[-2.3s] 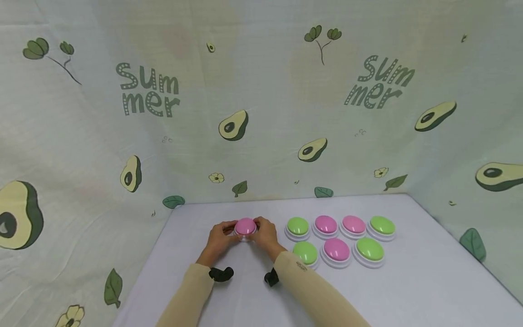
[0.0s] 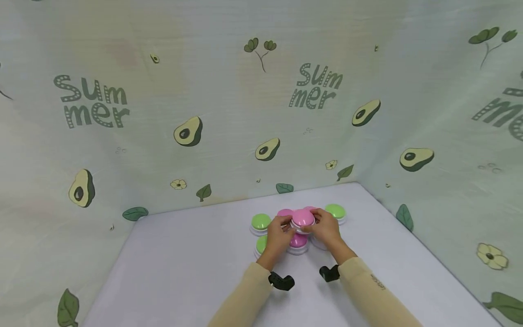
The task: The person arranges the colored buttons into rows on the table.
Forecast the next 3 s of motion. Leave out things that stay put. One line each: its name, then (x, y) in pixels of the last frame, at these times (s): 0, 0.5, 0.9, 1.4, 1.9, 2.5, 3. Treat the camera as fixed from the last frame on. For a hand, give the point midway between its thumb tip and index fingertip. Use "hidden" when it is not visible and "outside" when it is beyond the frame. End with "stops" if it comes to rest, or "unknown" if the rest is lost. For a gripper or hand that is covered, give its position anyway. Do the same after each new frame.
pink button with white base: (303, 220) (326, 221) (342, 221) (350, 227) stops
left hand: (296, 225) (318, 229) (338, 233) (357, 242) (359, 246) stops
right hand: (309, 222) (332, 222) (349, 223) (359, 229) stops

